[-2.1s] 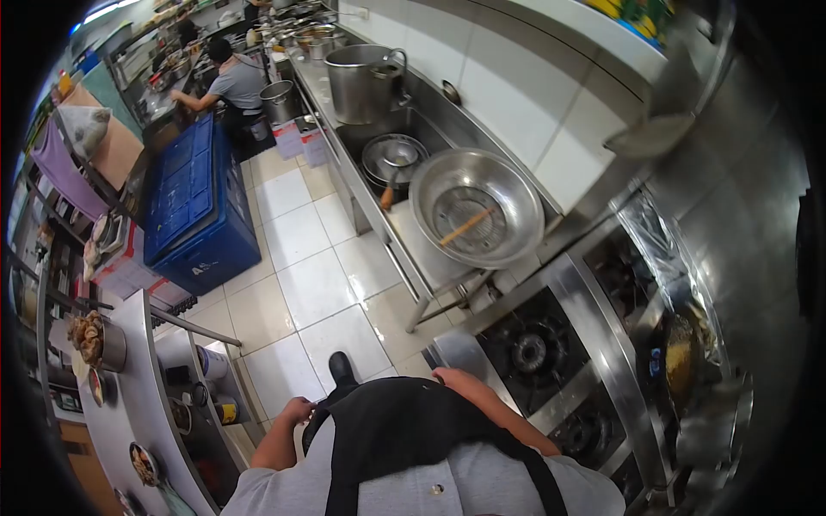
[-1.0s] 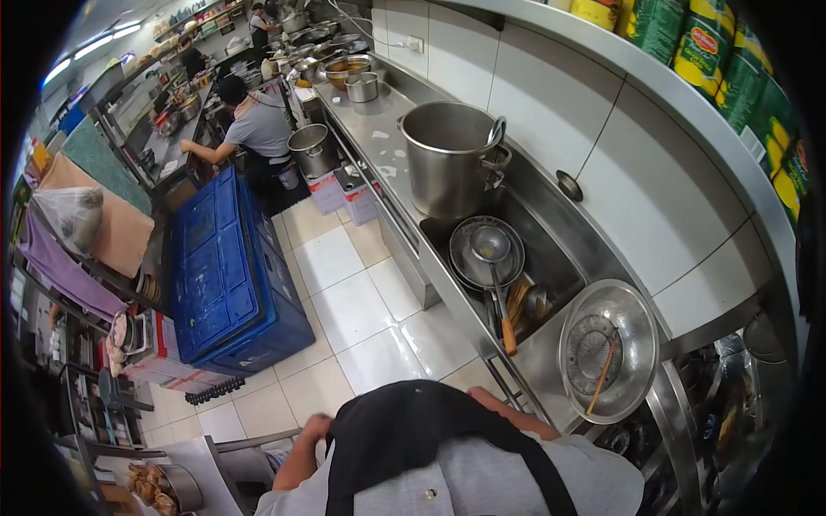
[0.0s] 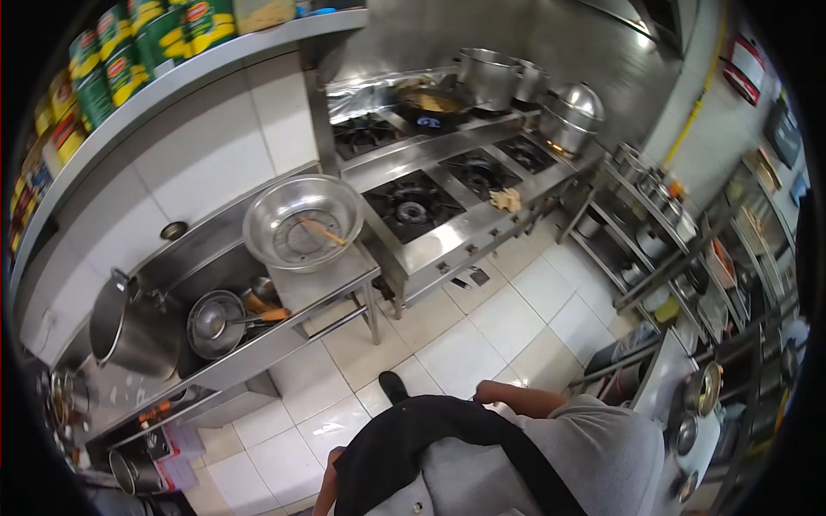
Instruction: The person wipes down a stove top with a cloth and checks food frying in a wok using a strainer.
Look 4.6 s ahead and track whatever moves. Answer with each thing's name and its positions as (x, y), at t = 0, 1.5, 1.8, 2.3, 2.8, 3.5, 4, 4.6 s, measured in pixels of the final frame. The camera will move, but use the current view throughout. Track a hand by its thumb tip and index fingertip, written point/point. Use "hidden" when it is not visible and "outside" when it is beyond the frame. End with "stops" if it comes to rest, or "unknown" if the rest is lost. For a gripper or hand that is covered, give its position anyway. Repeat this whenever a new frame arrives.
small wire mesh strainer: (436, 103) (436, 103) (436, 103) (438, 105) (447, 98) (465, 84) (466, 81) (460, 88)
left hand: (354, 455)/(354, 455) (364, 7)/outside (335, 10)/(323, 6) (360, 6)/(347, 4) (346, 6)/(331, 2) (346, 8)/(334, 3) (340, 12)/(328, 5) (364, 5)/(353, 1)
right hand: (474, 400)/(482, 401) (532, 239)/(531, 245) (514, 128)/(511, 136) (472, 102)/(473, 103) (474, 103)/(475, 101) (490, 103)/(489, 104) (497, 99)/(496, 103) (483, 102)/(481, 101)

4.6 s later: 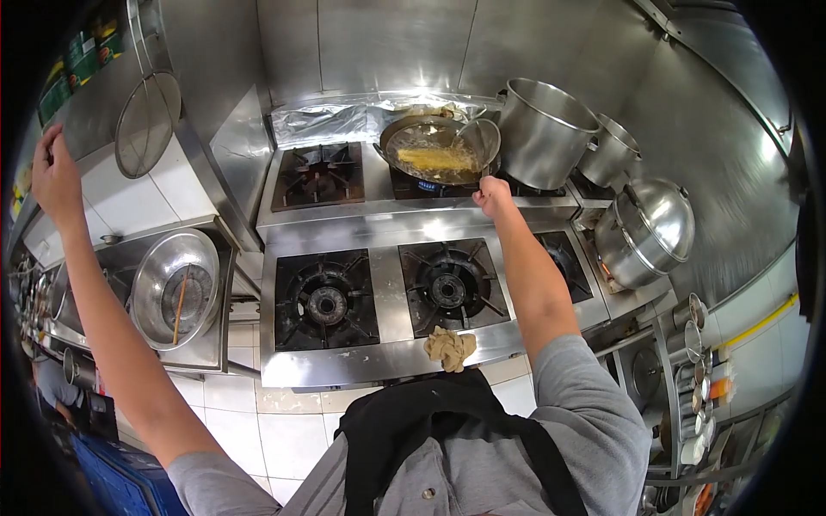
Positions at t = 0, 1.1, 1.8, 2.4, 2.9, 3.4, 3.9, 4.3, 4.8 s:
small wire mesh strainer: (476, 143) (469, 151) (449, 154) stops
right hand: (482, 185)/(481, 182) (469, 180)/(471, 177) (460, 171)/(462, 172) (457, 322)/(463, 314) (445, 356)/(448, 343) stops

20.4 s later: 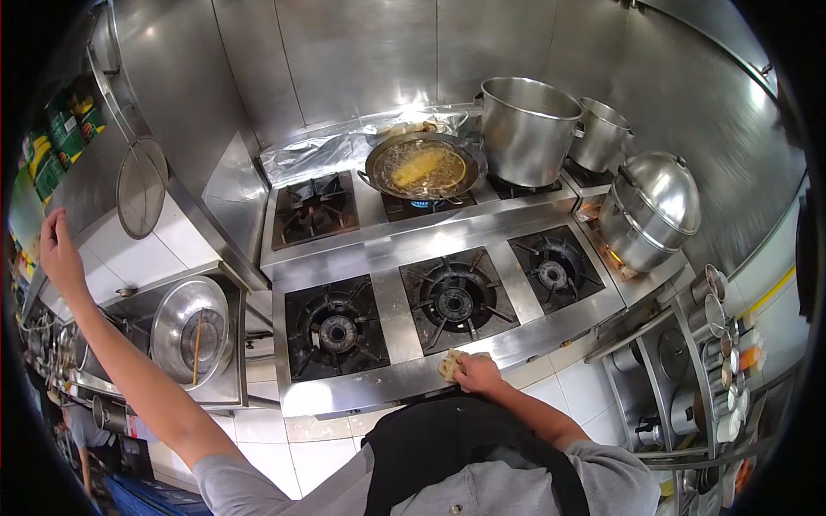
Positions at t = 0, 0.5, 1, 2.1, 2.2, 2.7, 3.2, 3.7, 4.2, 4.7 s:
right hand: (458, 369)/(465, 363) (458, 370)/(463, 362) (458, 370)/(464, 363) (460, 372)/(467, 365) (460, 372)/(467, 365) (460, 372)/(466, 364) (462, 374)/(467, 365) (460, 369)/(466, 362) (468, 191)/(454, 207) (441, 196)/(440, 196)

